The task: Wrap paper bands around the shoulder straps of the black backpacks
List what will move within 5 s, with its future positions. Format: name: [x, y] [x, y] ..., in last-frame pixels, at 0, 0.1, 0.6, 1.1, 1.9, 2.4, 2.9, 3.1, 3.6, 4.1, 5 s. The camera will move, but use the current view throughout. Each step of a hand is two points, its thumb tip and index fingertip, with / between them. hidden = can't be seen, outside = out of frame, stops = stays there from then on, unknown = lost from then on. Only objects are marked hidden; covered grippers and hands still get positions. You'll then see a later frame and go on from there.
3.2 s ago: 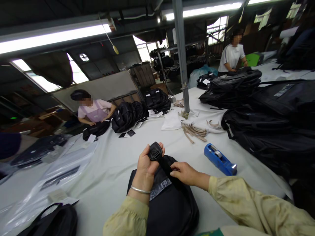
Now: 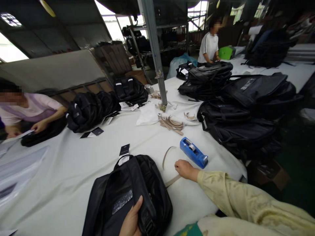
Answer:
black backpack: [127, 200] [131, 192] hidden hidden [121, 216] [125, 213] stops
paper band: [172, 181] [173, 177] [171, 183] [170, 191] [160, 200] [162, 192] [138, 211] [154, 193] [136, 207] [139, 203] [144, 201]

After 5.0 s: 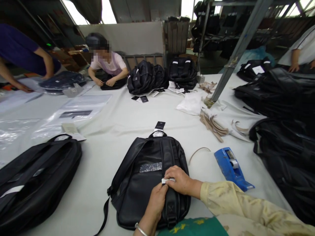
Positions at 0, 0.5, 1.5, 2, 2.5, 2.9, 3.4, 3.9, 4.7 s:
black backpack: [150, 180] [150, 181] [152, 164] [152, 165] [152, 166] [151, 183] [150, 182] [151, 180] [152, 179]
piece of clear tape: hidden hidden hidden [249, 178] [247, 184] [197, 188] [170, 181] [173, 183] hidden
left hand: [169, 183]/[172, 183] [166, 181]/[170, 183] [164, 179]/[166, 182] unknown
right hand: [167, 182]/[164, 181] [166, 183]/[163, 181] [243, 162]/[239, 163] [251, 180]/[250, 180] [250, 192]/[252, 194] [200, 192]/[200, 197] [175, 181]/[175, 185] [174, 183]/[178, 186] [181, 173]/[186, 181]

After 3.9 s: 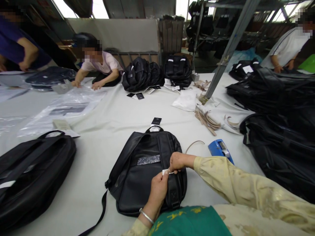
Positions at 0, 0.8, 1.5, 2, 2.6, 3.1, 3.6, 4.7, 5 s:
black backpack: [149, 170] [149, 170] [150, 172] [148, 174] [150, 174] [149, 175] [163, 173] [158, 174] [155, 175]
paper band: [166, 172] [168, 169] [171, 166] [171, 165] [182, 154] stops
left hand: [168, 171]/[171, 175] [167, 170]/[169, 172] [174, 164]/[177, 166] [181, 186]/[182, 188] [112, 178]/[112, 175] [101, 181]/[105, 178] [133, 152]/[140, 159] [135, 154]/[142, 155] [132, 153]/[139, 154]
right hand: [171, 172]/[174, 174] [177, 163]/[182, 170] [173, 163]/[180, 167] [171, 168]/[171, 168] [185, 179]/[180, 185] [178, 176]/[179, 181] [146, 181]/[146, 183] [136, 170]/[138, 175] [130, 167]/[132, 171]

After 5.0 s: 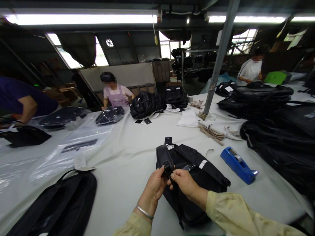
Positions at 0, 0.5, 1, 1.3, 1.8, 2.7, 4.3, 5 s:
paper band: [209, 151] [209, 151] [209, 151] [209, 151] [209, 151] [209, 151] [189, 138] [177, 190]
left hand: [167, 166]/[171, 167] [162, 165]/[167, 165] [161, 163]/[166, 163] [158, 158]/[163, 157] [156, 150]/[159, 150] [159, 190]/[161, 195] [169, 186]/[169, 192] [170, 191]/[171, 193]
right hand: [171, 177]/[171, 182] [168, 183]/[168, 185] [167, 181]/[167, 184] [164, 179]/[163, 170] [168, 190]/[169, 192] [167, 183]/[165, 180] [196, 144]/[195, 147] [173, 191]/[175, 191]

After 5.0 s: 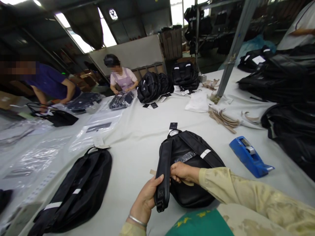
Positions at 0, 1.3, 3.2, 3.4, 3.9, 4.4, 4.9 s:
black backpack: [190, 167] [183, 173] hidden hidden hidden [187, 167] [188, 168]
paper band: [171, 177] [162, 179] hidden hidden hidden [170, 170] [164, 175]
piece of clear tape: hidden hidden hidden hidden [270, 164] [268, 172] [167, 173]
right hand: [170, 175]/[171, 176] [158, 174]/[152, 177] [230, 152]/[226, 148] [271, 155]/[268, 157] [275, 166]/[273, 167] [265, 170]/[266, 173] [169, 171]/[170, 174]

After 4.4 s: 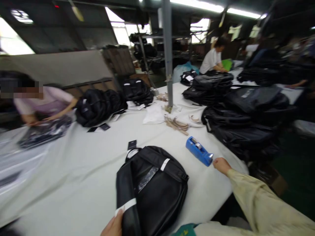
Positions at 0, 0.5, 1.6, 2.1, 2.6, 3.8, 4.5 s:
black backpack: [152, 189] [151, 191] [150, 190] [152, 189] [155, 186] [151, 195] [146, 194]
paper band: [127, 206] [116, 219] [118, 215] [123, 209] [128, 206] [128, 206] [126, 217]
piece of clear tape: [212, 159] [124, 212] [126, 209] hidden hidden hidden hidden
left hand: [123, 207]/[126, 214] [122, 211]/[129, 220] [121, 210]/[129, 216] [123, 205]/[131, 207] [149, 219]/[155, 219] unknown
right hand: [210, 159]/[211, 160] [127, 208]/[128, 211] [127, 207]/[137, 203] [128, 204]/[136, 202] [160, 161]/[159, 161] [169, 171]/[170, 170] [129, 219]/[127, 225]

